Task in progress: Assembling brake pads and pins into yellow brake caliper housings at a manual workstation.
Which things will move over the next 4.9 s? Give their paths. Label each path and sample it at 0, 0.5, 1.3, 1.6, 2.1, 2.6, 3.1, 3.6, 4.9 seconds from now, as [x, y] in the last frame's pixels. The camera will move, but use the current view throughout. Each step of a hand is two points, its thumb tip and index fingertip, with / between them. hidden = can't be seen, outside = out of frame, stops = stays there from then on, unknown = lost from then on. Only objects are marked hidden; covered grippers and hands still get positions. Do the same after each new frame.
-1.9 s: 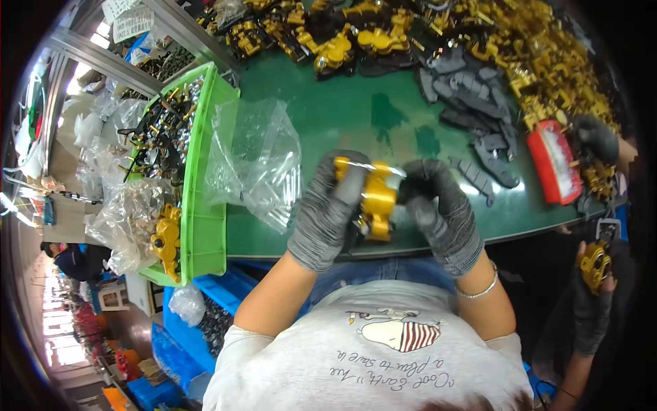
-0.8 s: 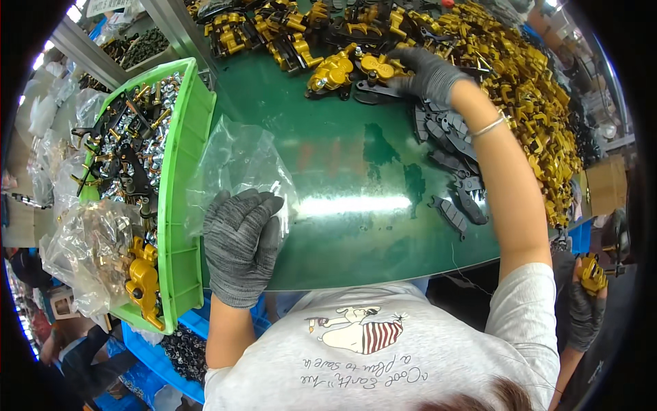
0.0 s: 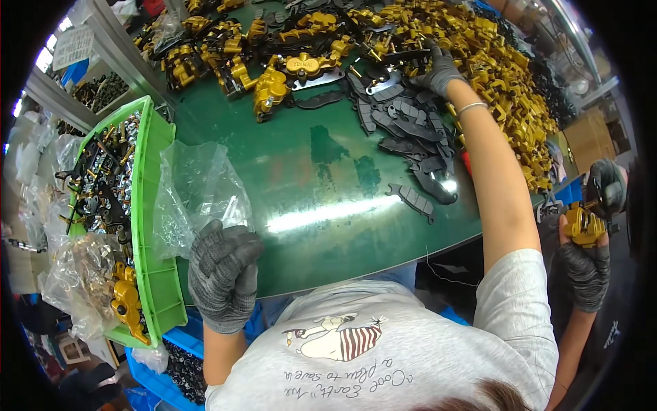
yellow brake caliper: [419, 68] [418, 68] [416, 84] [354, 194] [337, 209] [334, 209] [327, 202] [359, 209] hidden
yellow brake caliper: hidden hidden hidden hidden hidden hidden [430, 123] [430, 123] [328, 235]
left hand: [250, 255]/[256, 249] [245, 260]/[247, 252] [219, 311]/[226, 294] [245, 332]/[245, 334] [272, 275]/[269, 274] [267, 261]/[266, 257] [237, 335]/[242, 326] [299, 218]/[292, 181] [299, 210]/[308, 175]
right hand: [414, 71]/[426, 40] [419, 70]/[426, 56] [426, 103]/[435, 68] [362, 211]/[377, 167] [349, 238]/[360, 198] [345, 238]/[353, 197] [333, 223]/[342, 174] [359, 242]/[365, 210] [379, 114]/[384, 99]

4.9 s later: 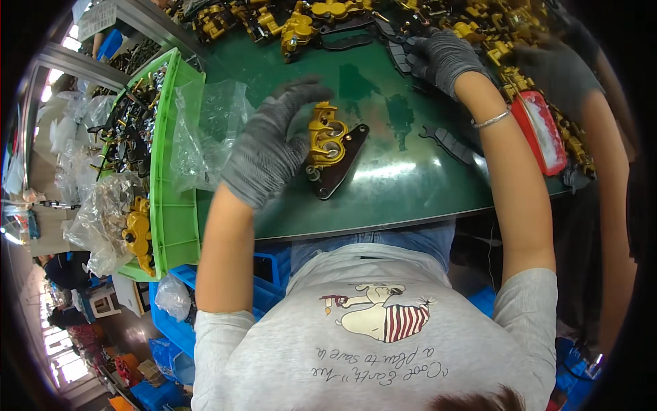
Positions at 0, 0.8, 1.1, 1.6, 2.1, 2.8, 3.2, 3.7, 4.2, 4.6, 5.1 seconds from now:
yellow brake caliper: [331, 144] [325, 168] [332, 171] [338, 167] [344, 164] [336, 158] [331, 163] [324, 164] [336, 157] stops
dark brake pad: hidden [403, 174] [385, 197] [364, 184] [359, 182] [349, 172] [349, 173] [347, 170] [350, 166] hidden hidden
dark forked brake pad: [452, 145] [452, 145] [452, 145] [452, 145] [452, 145] [452, 145] [451, 150] [361, 188] [338, 184] [350, 179] [346, 173]
left hand: [321, 142]/[330, 104] [321, 181]/[311, 143] [326, 185]/[317, 148] unknown
right hand: [416, 57]/[421, 43] [410, 197]/[396, 148] [400, 197]/[397, 178] [381, 187]/[387, 167] [379, 194]/[384, 157] [394, 172]/[408, 147] [454, 159]/[466, 138] [379, 213]/[386, 173] [359, 207]/[356, 178] [394, 180]/[397, 170] [387, 160]/[390, 153]

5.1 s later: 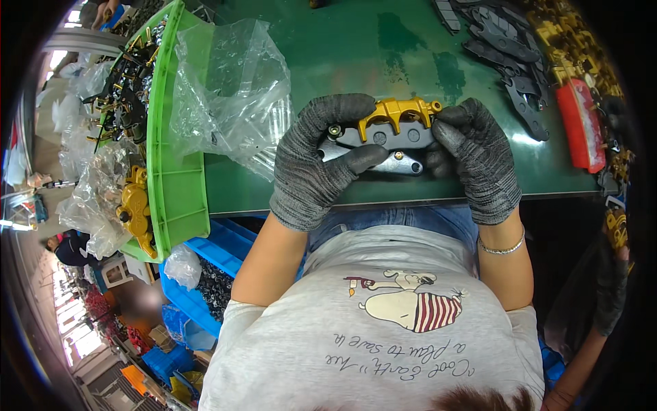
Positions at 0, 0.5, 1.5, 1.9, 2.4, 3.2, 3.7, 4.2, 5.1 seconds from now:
yellow brake caliper: [392, 121] [416, 115] hidden hidden hidden [403, 116] [385, 114] [359, 127] [377, 170]
dark forked brake pad: [392, 136] [417, 129] hidden hidden hidden [401, 123] [382, 124] [338, 100] [352, 135]
clear plastic bag of pins: [234, 95] [234, 95] [264, 110] [256, 101] [251, 68] [268, 50] stops
bunch of steel pins: hidden hidden hidden hidden [249, 64] [459, 65] [473, 74] stops
steel pin: hidden hidden hidden hidden hidden hidden [459, 8] [420, 107] [436, 150]
left hand: [383, 158]/[365, 106] [416, 146]/[394, 96] [405, 141]/[411, 116] [403, 154]/[406, 119] [400, 153]/[397, 119] [402, 144]/[396, 92] [393, 143]/[377, 92] [350, 132]/[321, 66] [364, 173]/[341, 94]
right hand: [438, 126]/[440, 118] [441, 112]/[443, 105] [282, 135]/[275, 129] [279, 121]/[284, 113] [253, 63]/[253, 49] [456, 60]/[461, 50] [452, 28]/[446, 13] [443, 129]/[438, 106] [462, 193]/[468, 151]

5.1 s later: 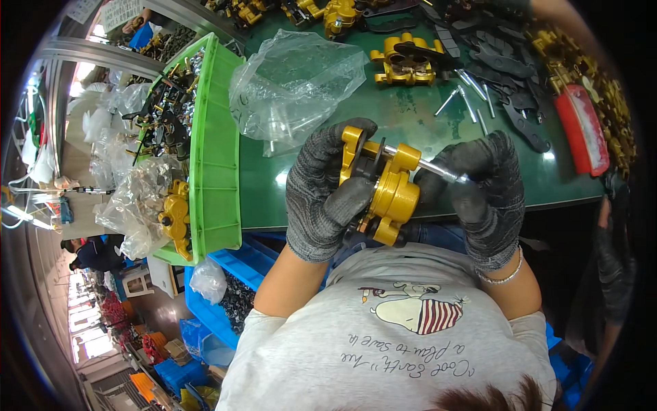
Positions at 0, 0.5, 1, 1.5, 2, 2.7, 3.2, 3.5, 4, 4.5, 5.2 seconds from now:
yellow brake caliper: [382, 185] [379, 192] [385, 192] [393, 198] [387, 118] outside hidden hidden hidden hidden hidden
yellow brake caliper: [408, 62] [408, 62] [408, 62] [408, 62] [408, 62] [408, 62] [396, 62] [365, 100] [396, 155] [395, 160] [388, 147]
dark forked brake pad: [359, 157] [357, 161] [362, 161] [376, 165] hidden hidden hidden hidden hidden hidden hidden
steel pin: [427, 165] [414, 170] [395, 156] [409, 173] [367, 82] hidden hidden hidden hidden hidden hidden
left hand: [369, 187]/[353, 125] [360, 197]/[349, 129] [365, 195]/[351, 123] [379, 194]/[379, 132] [362, 98]/[364, 79] [381, 120]/[385, 98] [389, 116]/[372, 79] [379, 127]/[354, 77] [384, 170]/[380, 120] [384, 206]/[366, 141] [386, 197]/[360, 135]
right hand: [449, 198]/[455, 165] [428, 213]/[431, 193] [425, 186]/[429, 178] [412, 206]/[437, 193] [398, 160]/[413, 96] outside [391, 59]/[389, 35] [398, 124]/[400, 99] [510, 129]/[513, 112] [513, 80]/[513, 69] [472, 54]/[461, 45]

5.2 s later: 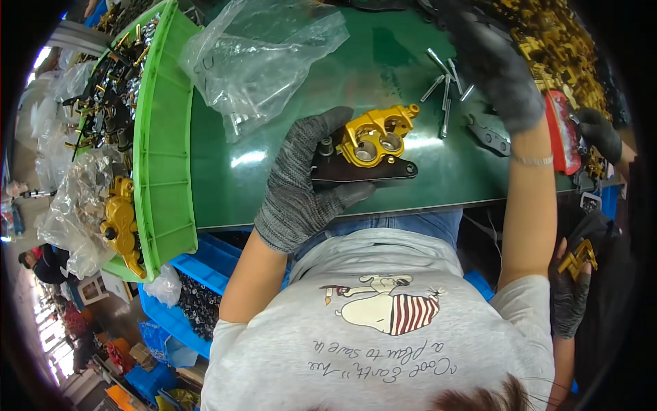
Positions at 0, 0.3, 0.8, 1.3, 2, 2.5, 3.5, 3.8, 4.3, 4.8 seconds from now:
yellow brake caliper: [376, 137] [375, 138] [377, 142] [378, 146] [381, 143] [378, 146] [385, 149] [378, 147] [382, 150] [388, 151]
dark brake pad: [457, 26] [471, 85] [443, 157] [433, 161] [380, 162] [377, 161] [381, 164] [378, 158] [381, 159] hidden
dark forked brake pad: [490, 137] [490, 137] [490, 137] [490, 137] [490, 137] [490, 137] [377, 194] [382, 180] [375, 176] [381, 171]
left hand: [368, 191]/[342, 121] [368, 192]/[344, 121] [363, 192]/[341, 122] [360, 195]/[346, 127] [372, 193]/[359, 127] [363, 170]/[356, 134] [363, 222]/[359, 129] [364, 198]/[356, 131] [366, 202]/[357, 133] [380, 189]/[386, 125]
right hand: [468, 50]/[454, 38] [475, 128]/[435, 110] [465, 171]/[429, 147] [452, 152]/[444, 145] [415, 160]/[416, 144] [405, 164]/[419, 130] [397, 193]/[403, 171] [415, 196]/[408, 171] [405, 199]/[408, 164] [409, 185]/[421, 157]

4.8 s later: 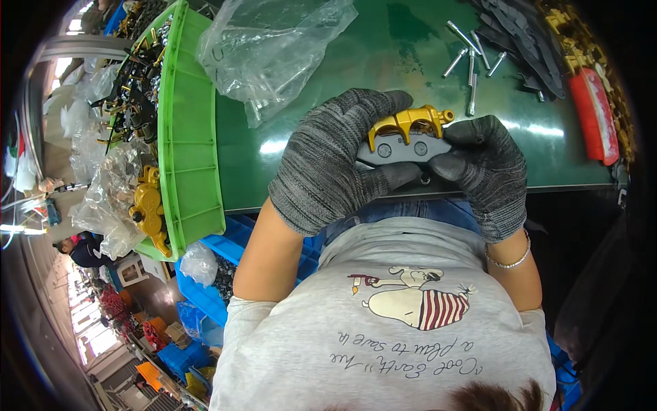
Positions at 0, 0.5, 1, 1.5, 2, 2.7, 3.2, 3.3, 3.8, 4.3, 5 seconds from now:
yellow brake caliper: [409, 128] [414, 126] [410, 126] [419, 123] [348, 115] [389, 158] [379, 166] [381, 166] [381, 168] [398, 143] outside
dark forked brake pad: [403, 150] [405, 149] [405, 146] [418, 137] [340, 89] [374, 132] [352, 131] [355, 131] hidden hidden hidden
steel pin: hidden hidden hidden hidden [419, 50] [405, 121] [404, 132] [402, 133] [381, 132] [396, 107] hidden
left hand: [403, 170]/[404, 101] [406, 173]/[411, 104] [410, 170]/[408, 103] [426, 158]/[413, 97] [355, 117]/[328, 61] [381, 161]/[358, 94] [349, 159]/[338, 86] [350, 158]/[348, 88] [369, 143]/[383, 117] [389, 112]/[397, 101] [281, 35]/[350, 23]
right hand: [435, 166]/[449, 136] [434, 163]/[447, 137] [444, 144]/[447, 126] [449, 117]/[452, 91] [439, 63]/[437, 43] [419, 143]/[425, 97] [422, 156]/[444, 146] [421, 156]/[445, 151] [418, 174]/[406, 160] [420, 134]/[423, 125] outside

